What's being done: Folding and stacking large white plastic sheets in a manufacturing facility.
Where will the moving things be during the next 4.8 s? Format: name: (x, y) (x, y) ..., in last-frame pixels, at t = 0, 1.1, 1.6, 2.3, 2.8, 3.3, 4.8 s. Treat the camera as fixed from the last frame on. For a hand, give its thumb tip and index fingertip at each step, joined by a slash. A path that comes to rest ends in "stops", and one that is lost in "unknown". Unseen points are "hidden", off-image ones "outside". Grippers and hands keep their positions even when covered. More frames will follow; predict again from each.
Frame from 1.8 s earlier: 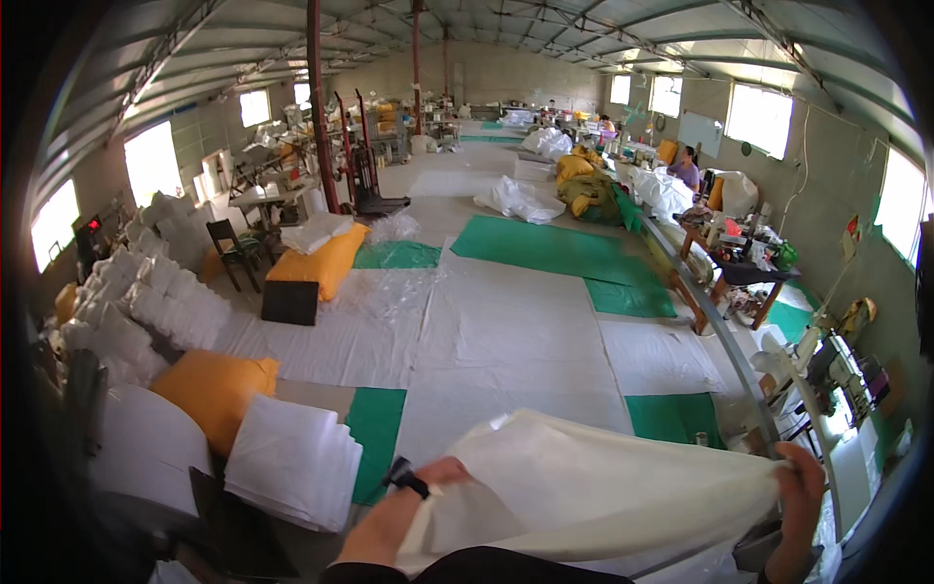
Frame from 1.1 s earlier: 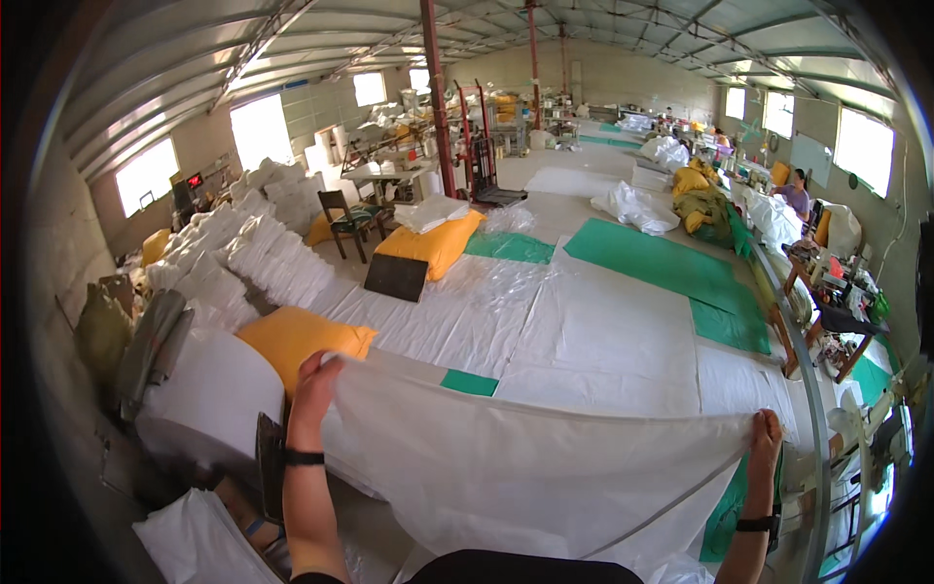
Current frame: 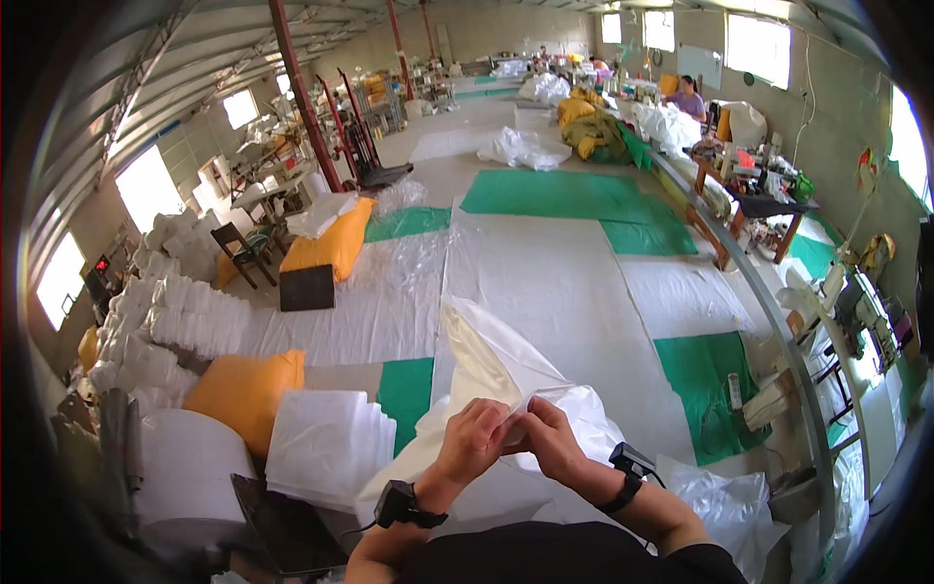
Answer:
large white plastic sheet: (504, 416) (528, 471) (559, 457) (462, 324) (366, 406) (431, 439) (471, 458)
left hand: (513, 420)/(505, 414) (505, 515)/(503, 511) (442, 444)/(436, 439) (162, 208)/(172, 192) (71, 352)/(73, 336) (102, 484)/(104, 474) (286, 526)/(287, 520)
right hand: (518, 413)/(513, 416) (507, 388)/(508, 387) (629, 348)/(617, 351) (678, 390)/(679, 391) (567, 398)/(570, 392) (663, 335)/(663, 330) (674, 346)/(673, 349)

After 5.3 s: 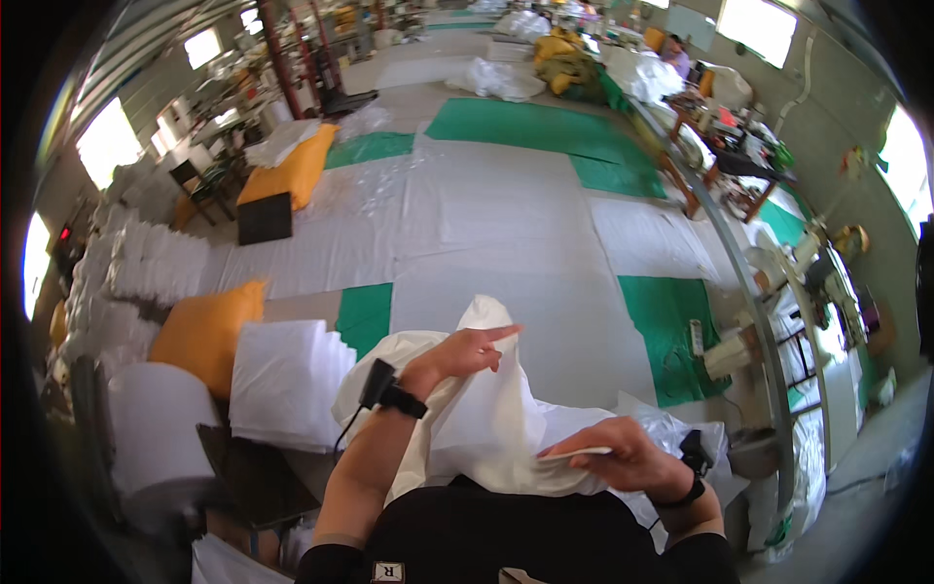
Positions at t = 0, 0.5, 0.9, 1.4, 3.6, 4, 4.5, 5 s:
large white plastic sheet: (482, 416) (611, 417) (556, 384) (496, 357) (421, 354) (396, 353) (419, 401) (545, 340)
left hand: (495, 359)/(515, 330) (562, 388)/(560, 388) (571, 491)/(555, 481) (399, 406)/(387, 411) (53, 284)/(63, 303) (66, 378)/(81, 390) (230, 441)/(242, 453) (410, 416)/(405, 407)
right hand: (569, 463)/(548, 452) (743, 343)/(737, 348) (561, 297)/(545, 289) (517, 221)/(513, 221) (608, 339)/(601, 284) (604, 269)/(609, 267) (686, 244)/(685, 237) (733, 278)/(713, 271)

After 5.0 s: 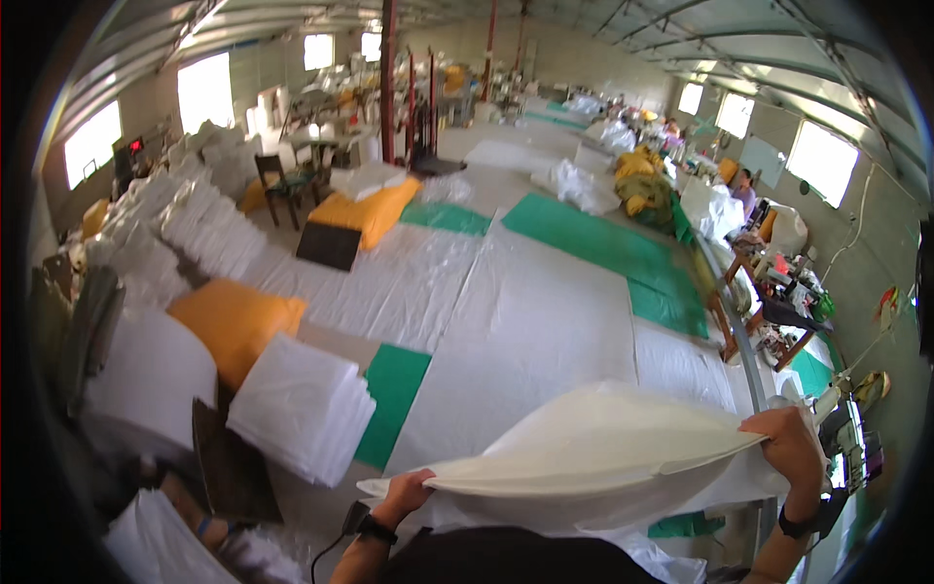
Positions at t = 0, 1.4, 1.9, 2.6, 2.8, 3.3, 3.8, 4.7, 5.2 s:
large white plastic sheet: (591, 460) (486, 424) (535, 372) (544, 437) (567, 473) (531, 514) (525, 444) (512, 471) (572, 486)
left hand: (431, 485)/(429, 476) (305, 506)/(306, 501) (225, 270)/(228, 250) (371, 446)/(377, 447) (481, 414)/(494, 413) (479, 456)/(479, 455) (396, 369)/(407, 364) (336, 444)/(352, 433) (466, 480)/(484, 466)
right hand: (763, 440)/(749, 432) (639, 485)/(633, 483) (734, 313)/(734, 314) (688, 403)/(683, 398) (595, 402)/(587, 399) (520, 500)/(508, 498) (684, 416)/(669, 406) (572, 507)/(561, 498) (510, 499)/(520, 454)

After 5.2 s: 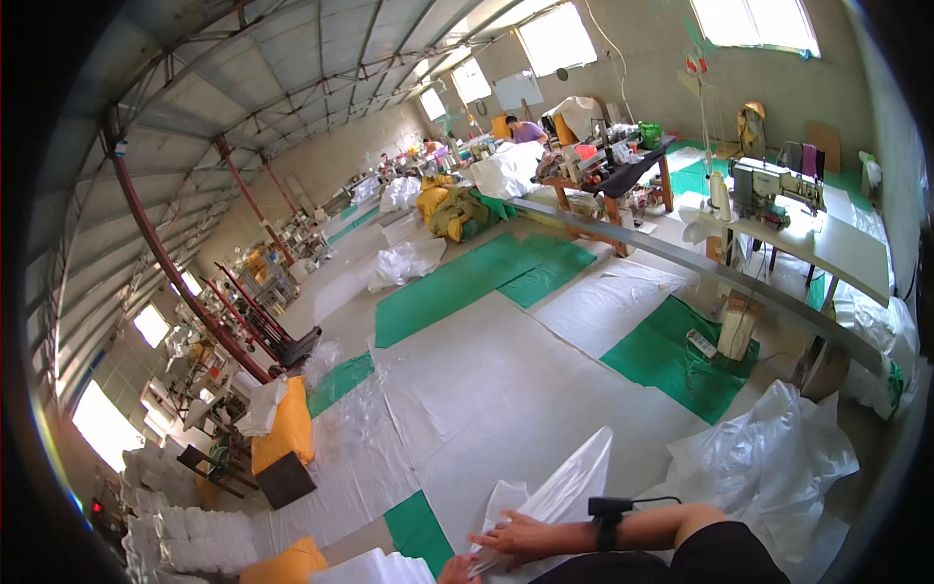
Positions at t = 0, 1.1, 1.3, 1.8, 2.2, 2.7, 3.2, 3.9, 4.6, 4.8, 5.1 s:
large white plastic sheet: (547, 511) (574, 523) (575, 524) (570, 527) (581, 521) (584, 514) (589, 506) (557, 513) (695, 553) (745, 549) (743, 545)
left hand: (471, 576)/(470, 558) (543, 576)/(541, 567) (544, 577)/(541, 569) (546, 577)/(547, 570) (555, 575)/(546, 566) (560, 565)/(546, 550) (547, 561)/(542, 555) (515, 562)/(504, 547) outside/(544, 573) (608, 570)/(610, 546) (581, 533)/(578, 536)
right hand: (508, 563)/(475, 533) (558, 565)/(549, 557) (556, 571)/(551, 564) (564, 565)/(549, 561) (562, 564)/(557, 562) (558, 555)/(553, 550) (571, 530)/(562, 521) (677, 426)/(673, 401) unknown

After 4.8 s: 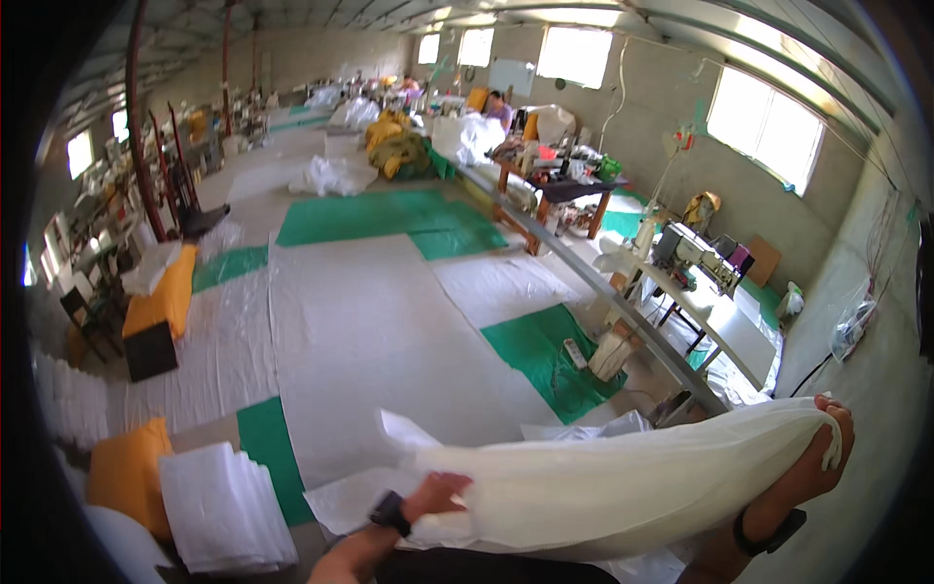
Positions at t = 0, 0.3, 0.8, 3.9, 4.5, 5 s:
large white plastic sheet: (620, 489) (615, 491) (594, 479) (631, 422) outside hidden
left hand: (466, 505)/(472, 482) (444, 462)/(441, 465) (419, 500)/(431, 484) (430, 311)/(424, 294) (372, 517)/(373, 513) (614, 336)/(626, 325)
right hand: (827, 421)/(830, 412) (820, 459)/(820, 460) (734, 375)/(746, 366) (867, 379)/(870, 375) unknown

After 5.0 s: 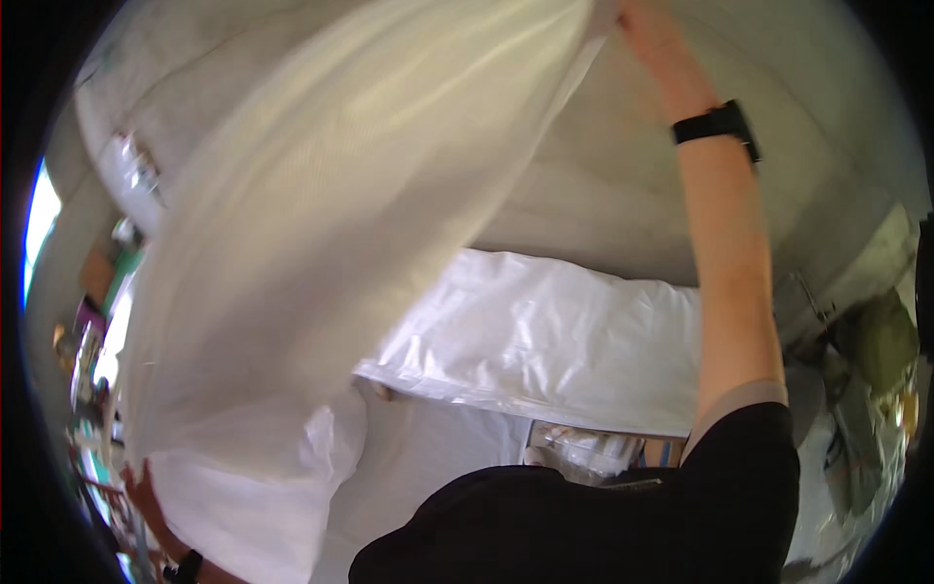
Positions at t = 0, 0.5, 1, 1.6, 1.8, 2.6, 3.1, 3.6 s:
large white plastic sheet: (328, 234) (637, 289) (598, 337) (529, 346) (522, 327) (490, 313) stops
left hand: (137, 479)/(127, 469) (340, 336)/(339, 331) (424, 386)/(425, 387) (439, 389)/(441, 378) (440, 395)/(443, 379) (432, 482)/(430, 475) (368, 421)/(356, 410) (417, 270)/(410, 254)
right hand: outside (826, 360)/(827, 349) (729, 347)/(747, 333) (685, 348)/(692, 339) (690, 315)/(696, 303) (558, 430)/(555, 402) (532, 299)/(543, 276) (486, 332)/(489, 312)

